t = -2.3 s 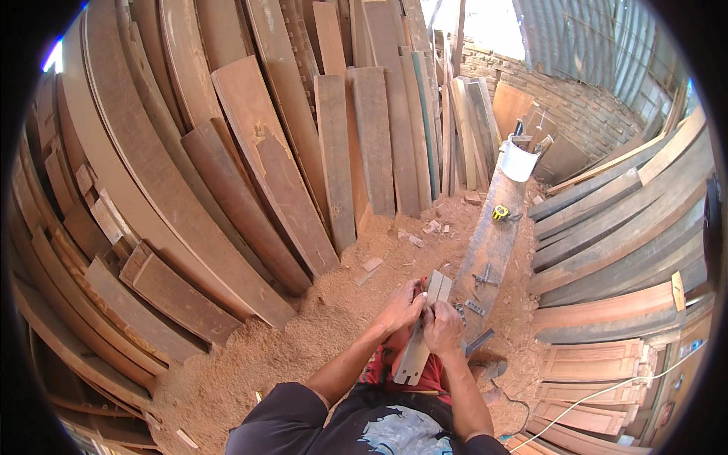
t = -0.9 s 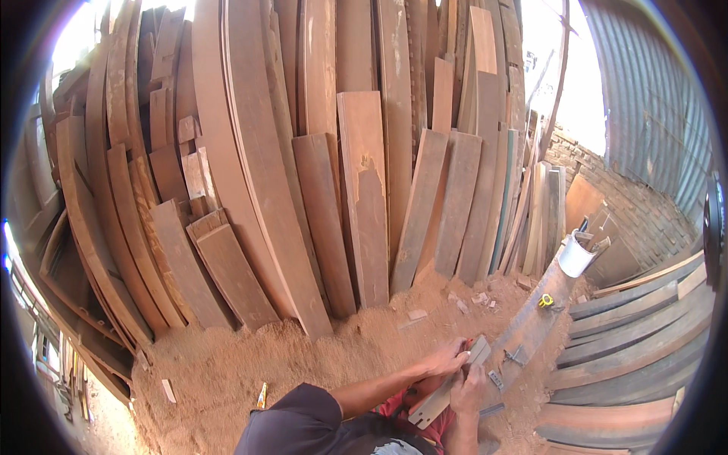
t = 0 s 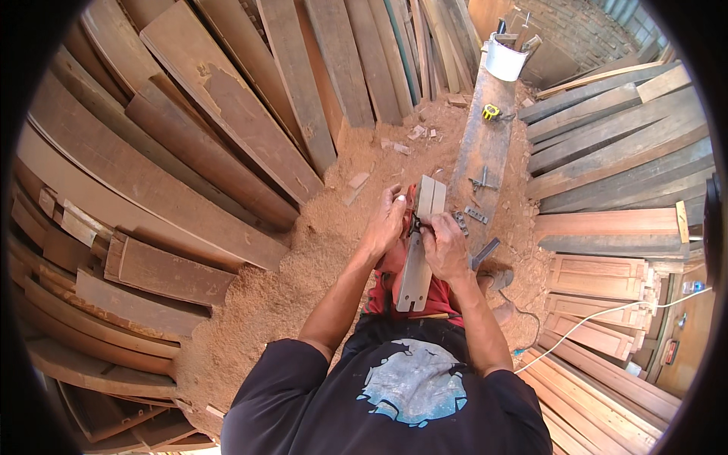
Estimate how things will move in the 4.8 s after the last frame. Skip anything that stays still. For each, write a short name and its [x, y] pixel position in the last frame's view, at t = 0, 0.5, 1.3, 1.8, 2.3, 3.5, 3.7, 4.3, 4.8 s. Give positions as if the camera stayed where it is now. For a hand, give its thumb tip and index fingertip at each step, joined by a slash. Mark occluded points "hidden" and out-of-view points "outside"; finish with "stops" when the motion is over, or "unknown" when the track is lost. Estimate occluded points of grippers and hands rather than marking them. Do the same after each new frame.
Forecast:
left hand: [401, 198]/[397, 189] [399, 199]/[395, 188] [400, 220]/[408, 213] [396, 216]/[398, 202] [404, 214]/[394, 196] [397, 215]/[389, 193] [397, 215]/[389, 191] [403, 221]/[387, 190] [404, 221]/[390, 193]

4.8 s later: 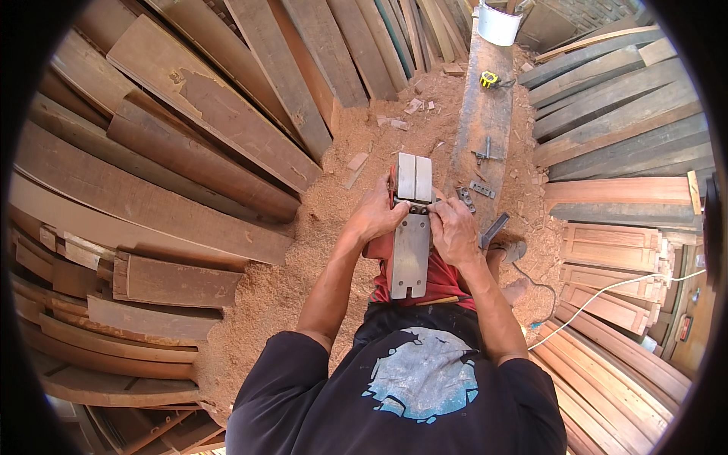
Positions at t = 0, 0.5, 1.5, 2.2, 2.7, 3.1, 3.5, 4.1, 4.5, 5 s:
left hand: [405, 204]/[388, 175] [406, 199]/[390, 176] [401, 198]/[391, 177] [395, 199]/[393, 174] [399, 198]/[392, 176] [392, 205]/[391, 178] [389, 202]/[393, 179] stops
right hand: [434, 215]/[433, 208] [465, 207]/[464, 198] [416, 207]/[416, 201] [413, 206]/[415, 201] [412, 207]/[413, 200] [407, 210]/[406, 204] stops

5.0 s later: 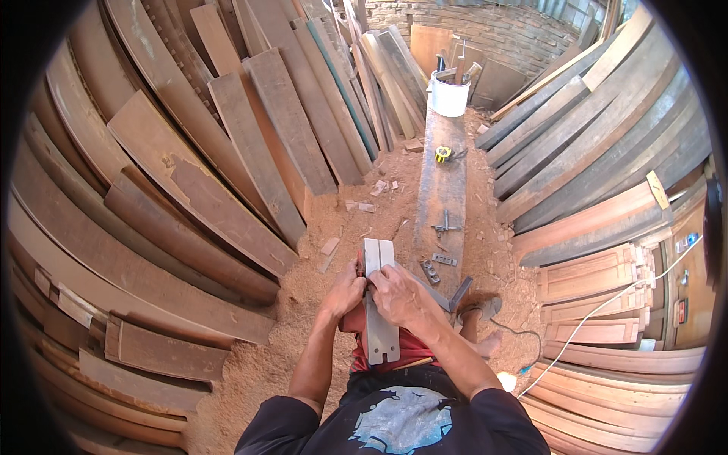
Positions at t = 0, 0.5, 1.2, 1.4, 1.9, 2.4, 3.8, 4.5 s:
metal try square with dark handle: [449, 306] [449, 306] [448, 304] [451, 305] [451, 299] [446, 275] [429, 299] [464, 293]
right hand: [373, 287]/[376, 283] [373, 284]/[376, 281] [453, 290]/[468, 280] [455, 289]/[468, 273] [452, 287]/[451, 281] [468, 269]/[469, 266] [431, 318]/[434, 302] [472, 313]/[473, 282]

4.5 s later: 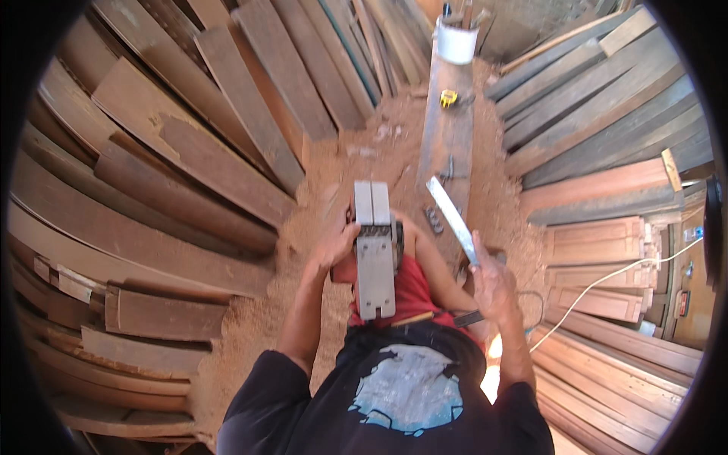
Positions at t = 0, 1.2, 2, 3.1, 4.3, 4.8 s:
metal try square with dark handle: [468, 245] [441, 275] [443, 275] [469, 251] [343, 314] [363, 291]
left hand: [356, 227]/[356, 204] [366, 230]/[361, 210] [363, 228]/[359, 207] [364, 235]/[357, 207] stops
right hand: [475, 267]/[477, 233] [460, 300]/[453, 271] [459, 299]/[451, 268] [475, 267]/[474, 243] [360, 321]/[351, 308] [400, 240]/[400, 232]

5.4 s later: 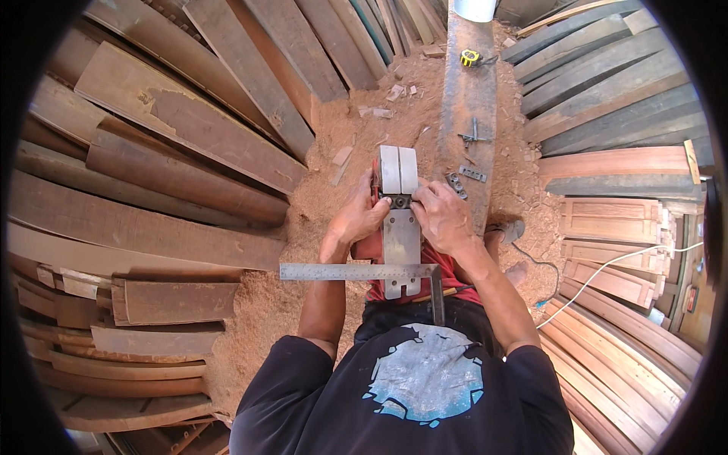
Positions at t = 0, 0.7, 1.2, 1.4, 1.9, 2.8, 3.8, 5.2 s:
metal try square with dark handle: [387, 272] [387, 272] [387, 272] [387, 272] [387, 272] [387, 272] [466, 228] [487, 268]
left hand: [387, 201]/[374, 171] [388, 200]/[378, 170] [389, 199]/[379, 170] [388, 200]/[378, 167] [387, 201]/[379, 166] [375, 192]/[367, 169] [374, 201]/[363, 167] [379, 194]/[367, 184]
right hand: [415, 204]/[417, 197] [415, 202]/[418, 195] [414, 201]/[416, 194] [411, 202]/[412, 195] [404, 202]/[406, 198] [395, 205]/[398, 199] [466, 258]/[473, 255] [506, 291]/[500, 262]

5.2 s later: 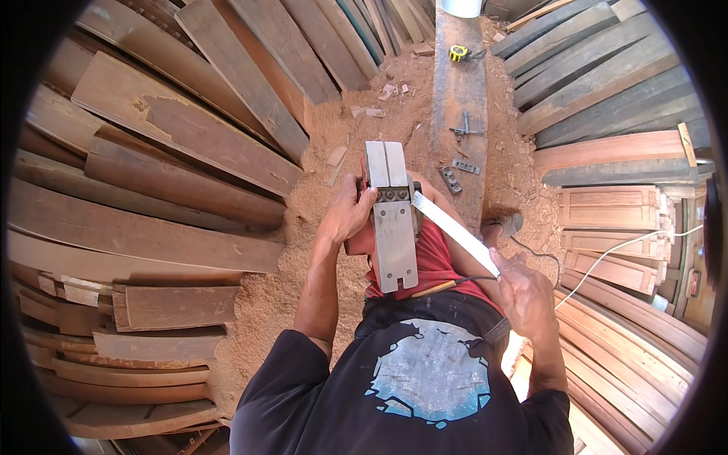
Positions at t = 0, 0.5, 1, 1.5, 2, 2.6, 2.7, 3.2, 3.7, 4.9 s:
metal try square with dark handle: [481, 255] [476, 248] [476, 251] [478, 253] [513, 242] [508, 240] [497, 248] [486, 271] [508, 286] [440, 229]
left hand: [373, 190]/[361, 181] [375, 189]/[363, 183] [376, 188]/[364, 183] [376, 188]/[365, 182] [377, 196]/[366, 181] [361, 191]/[361, 175] [359, 194]/[360, 176] [360, 196]/[367, 187] [362, 195]/[368, 185] [369, 182]/[360, 166]
right hand: [504, 279]/[496, 250] [501, 277]/[491, 246] [502, 278]/[490, 247] [502, 278]/[492, 249] [512, 265]/[515, 241] [507, 267]/[512, 244] [500, 272]/[506, 248] [471, 317]/[466, 296] [510, 278]/[512, 268] [480, 272]/[478, 262]

